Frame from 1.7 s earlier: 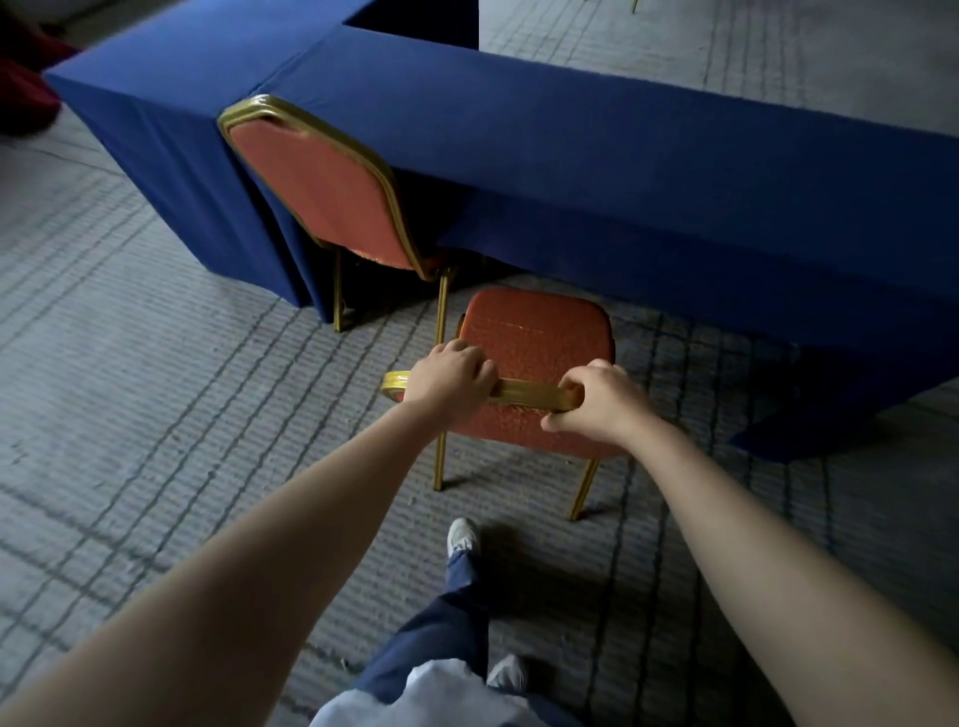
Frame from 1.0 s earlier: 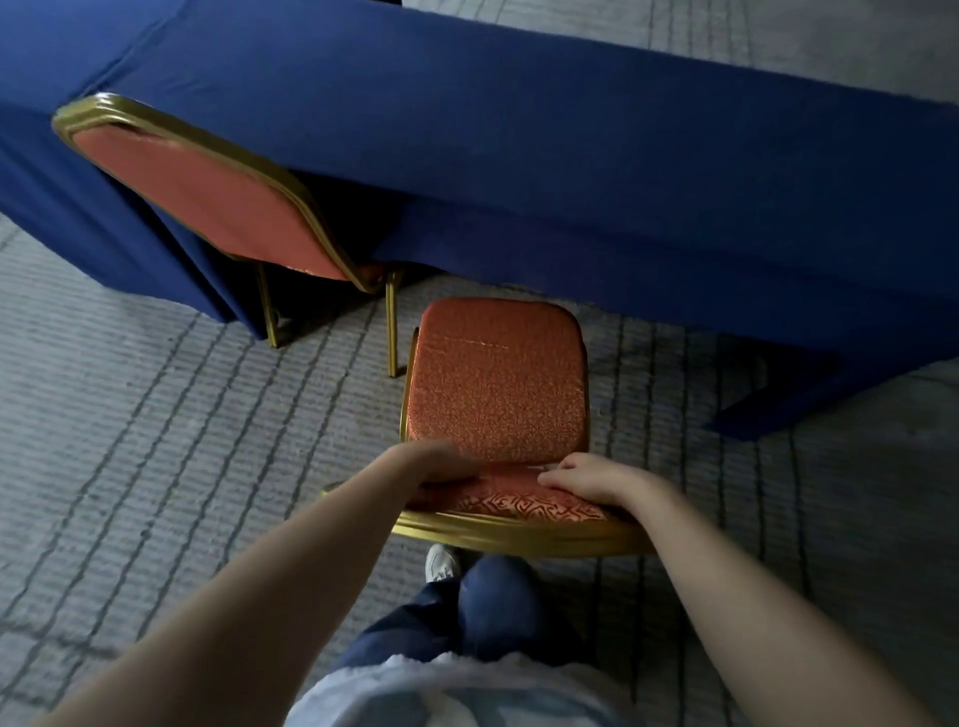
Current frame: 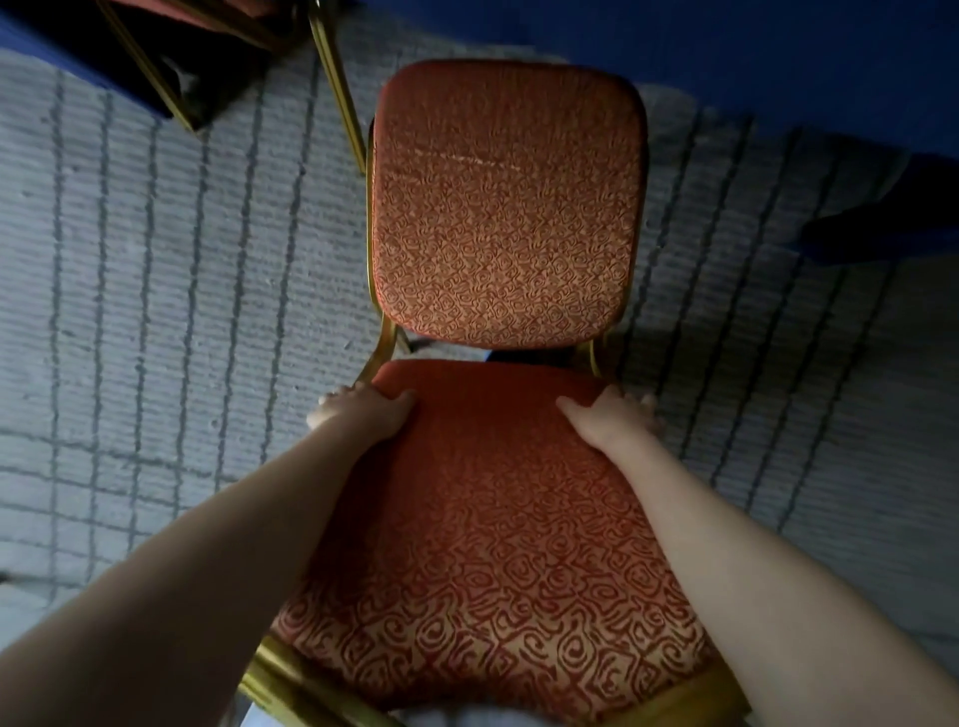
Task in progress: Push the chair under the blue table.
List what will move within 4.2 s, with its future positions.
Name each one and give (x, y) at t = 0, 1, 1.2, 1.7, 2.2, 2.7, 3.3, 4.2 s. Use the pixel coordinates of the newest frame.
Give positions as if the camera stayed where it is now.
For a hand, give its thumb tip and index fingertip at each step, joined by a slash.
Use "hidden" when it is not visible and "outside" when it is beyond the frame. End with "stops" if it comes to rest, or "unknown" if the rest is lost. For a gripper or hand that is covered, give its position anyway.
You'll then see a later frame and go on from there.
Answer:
red banquet chair with gold frame: (498, 397) (500, 377) (504, 364) (492, 345) (472, 285) (485, 235) (477, 207) outside
left hand: (418, 389)/(366, 385) (413, 359)/(370, 371) (405, 348)/(355, 357) (395, 285)/(340, 288) (335, 166)/(288, 177) (343, 7)/(301, 37) outside outside
right hand: (561, 397)/(614, 393) (559, 373)/(607, 387) (570, 359)/(618, 375) (559, 316)/(609, 342) (542, 206)/(593, 238) (566, 62)/(587, 118) (563, 12)/(606, 24) outside

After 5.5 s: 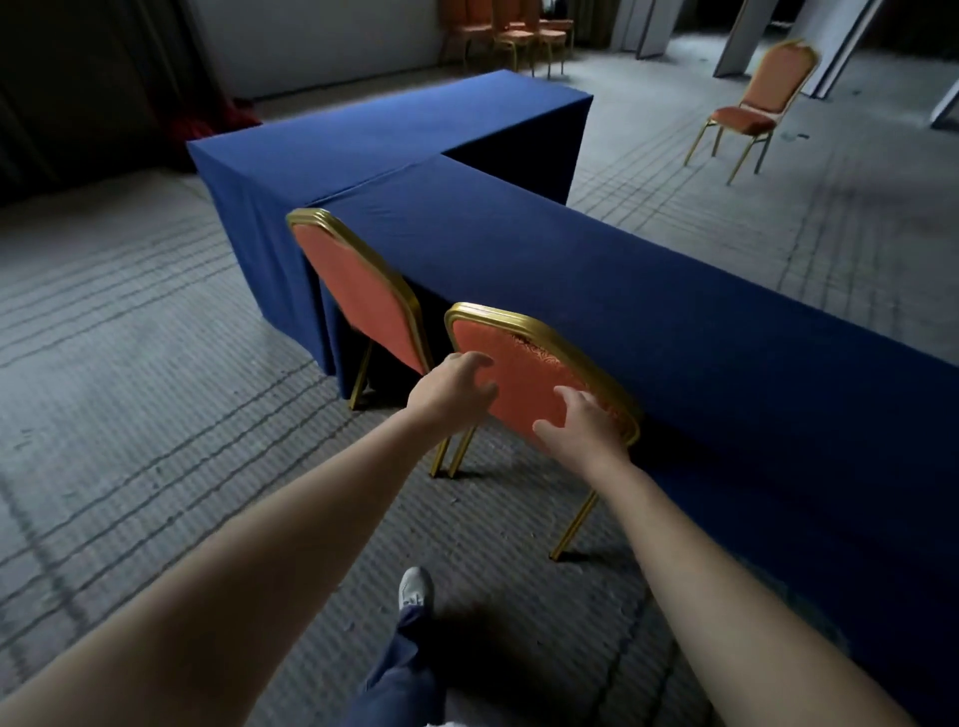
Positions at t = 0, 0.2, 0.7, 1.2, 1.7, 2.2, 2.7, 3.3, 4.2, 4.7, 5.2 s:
red banquet chair with gold frame: (532, 393) (532, 393) (532, 393) (532, 393) (528, 370) (518, 370) (522, 368) (522, 368) hidden hidden hidden
left hand: (502, 382)/(496, 362) (462, 400)/(459, 376) (444, 374)/(443, 342) (493, 340)/(502, 293) (499, 319)/(518, 314) (493, 330)/(510, 325) (408, 342)/(411, 333) (60, 381)/(57, 374) outside outside outside
right hand: (537, 416)/(557, 384) (519, 418)/(535, 383) (503, 397)/(528, 361) (536, 351)/(566, 314) (558, 355)/(553, 352) (561, 364)/(553, 367) (439, 329)/(436, 308) (117, 375)/(110, 349) outside outside outside

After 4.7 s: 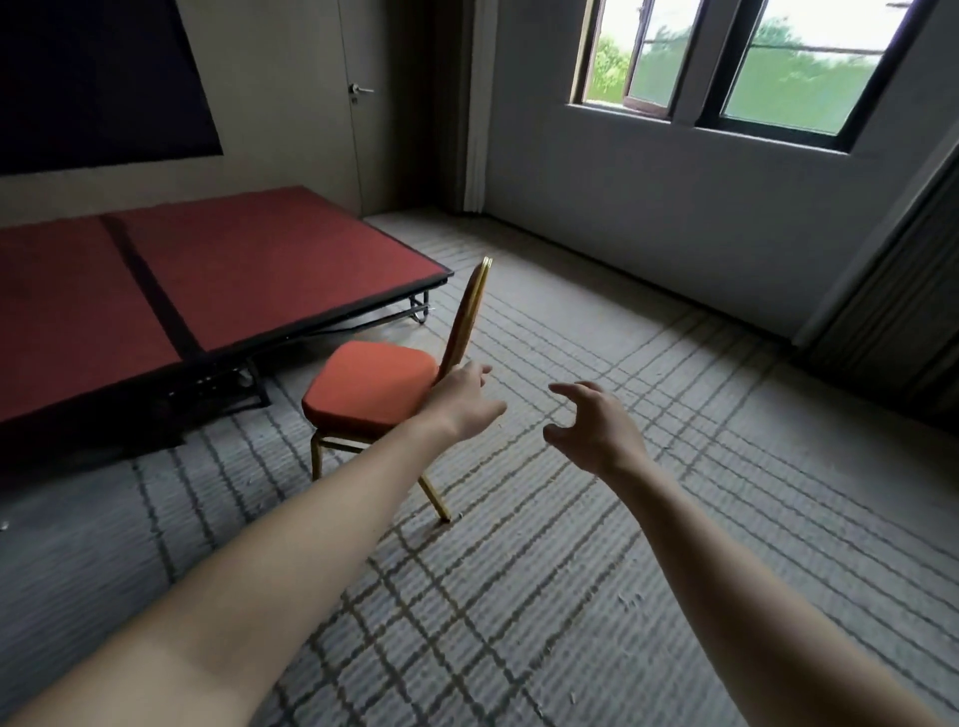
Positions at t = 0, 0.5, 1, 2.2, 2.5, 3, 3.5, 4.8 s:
red banquet chair with gold frame: (397, 387) (397, 387) (397, 387) (398, 380) (395, 381) (375, 374) (321, 351) (190, 374)
left hand: (505, 401)/(490, 365) (527, 289)/(512, 274) (508, 267)/(487, 252) (490, 269)/(475, 270) (480, 265)/(467, 267) (412, 232)/(397, 230) (318, 188)/(295, 194) (132, 195)/(135, 218)
right hand: (545, 426)/(549, 381) (560, 299)/(556, 274) (533, 258)/(521, 241) (490, 269)/(471, 266) (481, 263)/(466, 263) (418, 225)/(409, 224) (327, 190)/(325, 188) (141, 179)/(147, 180)

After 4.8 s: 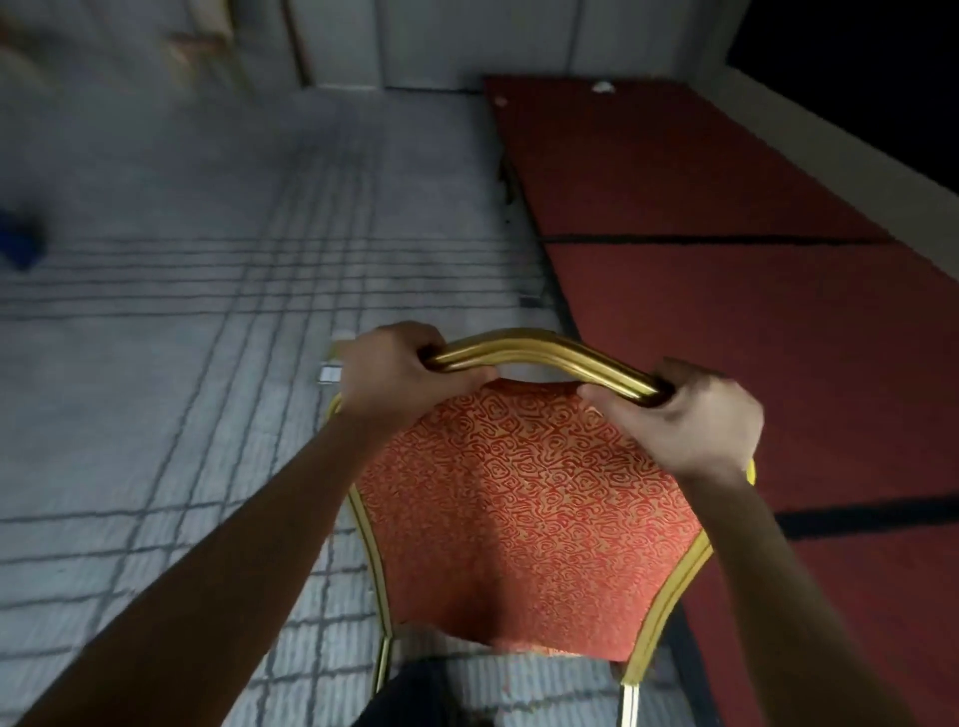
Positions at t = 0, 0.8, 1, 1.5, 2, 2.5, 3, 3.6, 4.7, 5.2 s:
red banquet chair with gold frame: (532, 510) (283, 226) (237, 185) (111, 139) outside outside outside outside outside outside
left hand: (494, 367)/(438, 374) (191, 81)/(155, 109) (130, 43)/(97, 75) outside outside outside outside outside outside outside
right hand: (583, 388)/(663, 415) (259, 88)/(307, 99) (194, 45)/(239, 59) (43, 9)/(85, 26) outside outside outside outside outside outside

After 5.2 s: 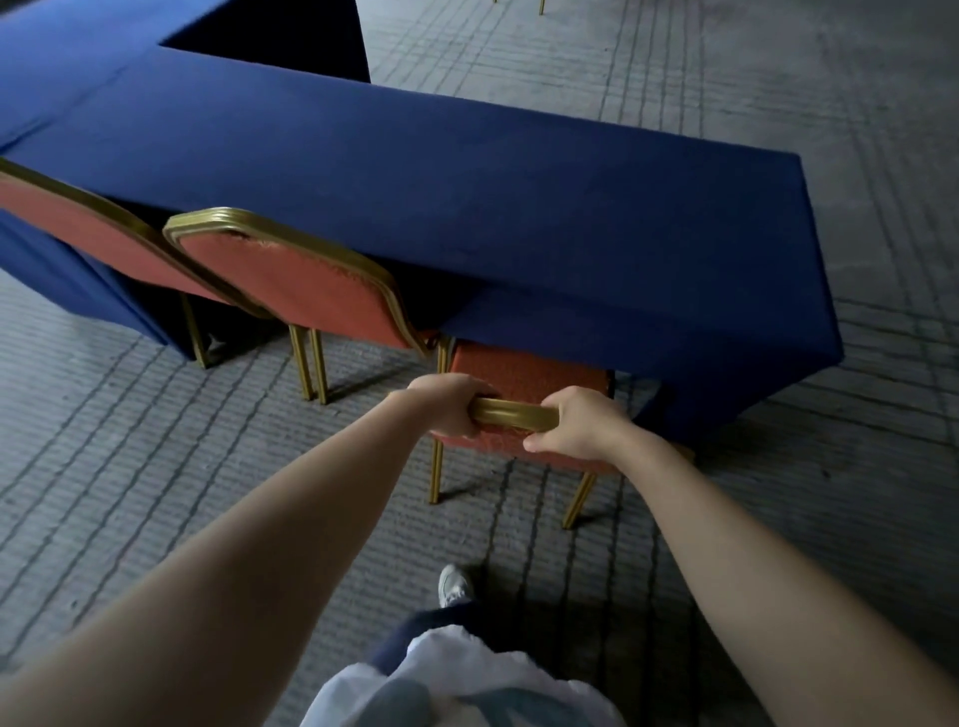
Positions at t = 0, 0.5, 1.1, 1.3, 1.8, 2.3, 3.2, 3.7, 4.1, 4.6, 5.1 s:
red banquet chair with gold frame: (521, 420) (520, 402) (525, 388) (524, 366) (534, 308) (539, 293) (545, 305) (569, 310) (590, 335) (590, 335) hidden
left hand: (479, 439)/(503, 407) (452, 427)/(490, 409) (456, 390)/(491, 371) (460, 368)/(510, 344) (487, 308)/(532, 295) (493, 292)/(538, 282) (510, 291)/(535, 280) (575, 287)/(568, 274) (640, 267)/(639, 254) outside outside
right hand: (520, 443)/(538, 439) (524, 432)/(543, 434) (543, 387)/(560, 383) (547, 365)/(564, 361) (567, 307)/(580, 302) (573, 288)/(584, 285) (569, 295)/(579, 295) (612, 301)/(606, 269) (695, 306)/(690, 278) outside outside

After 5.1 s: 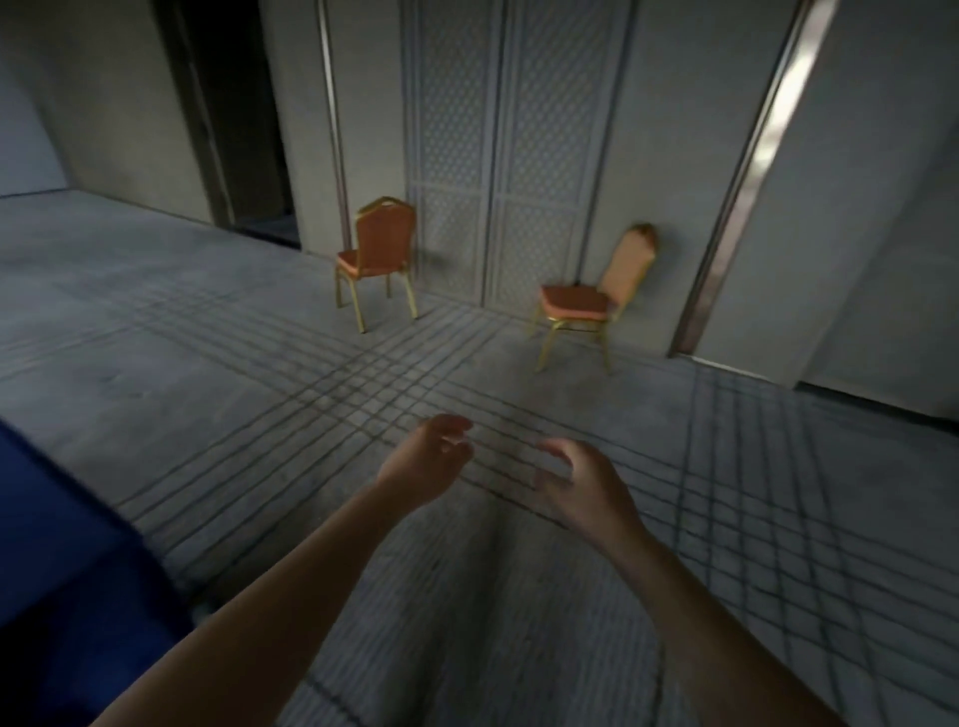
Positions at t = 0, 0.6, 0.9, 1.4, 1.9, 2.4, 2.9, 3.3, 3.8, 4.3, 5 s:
red banquet chair with gold frame: (596, 297) (596, 297) (596, 297) (596, 297) (596, 297) (596, 297) (596, 297) (585, 287) (583, 295) (574, 288) (537, 278)
left hand: (465, 450)/(466, 430) (580, 329)/(580, 319) (622, 305)/(623, 298) (674, 261)/(672, 256) (701, 229)/(697, 225) (701, 222)/(697, 218) (671, 218)/(666, 216) (654, 226)/(640, 221) (642, 229)/(635, 225) (620, 212)/(617, 215) (569, 194)/(567, 196)
right hand: (536, 475)/(539, 445) (623, 340)/(629, 325) (665, 316)/(671, 305) (713, 267)/(713, 257) (728, 234)/(729, 227) (725, 217)/(722, 211) (687, 212)/(682, 207) (659, 213)/(653, 210) (637, 226)/(630, 226) (615, 214)/(610, 212) (566, 194)/(564, 194)

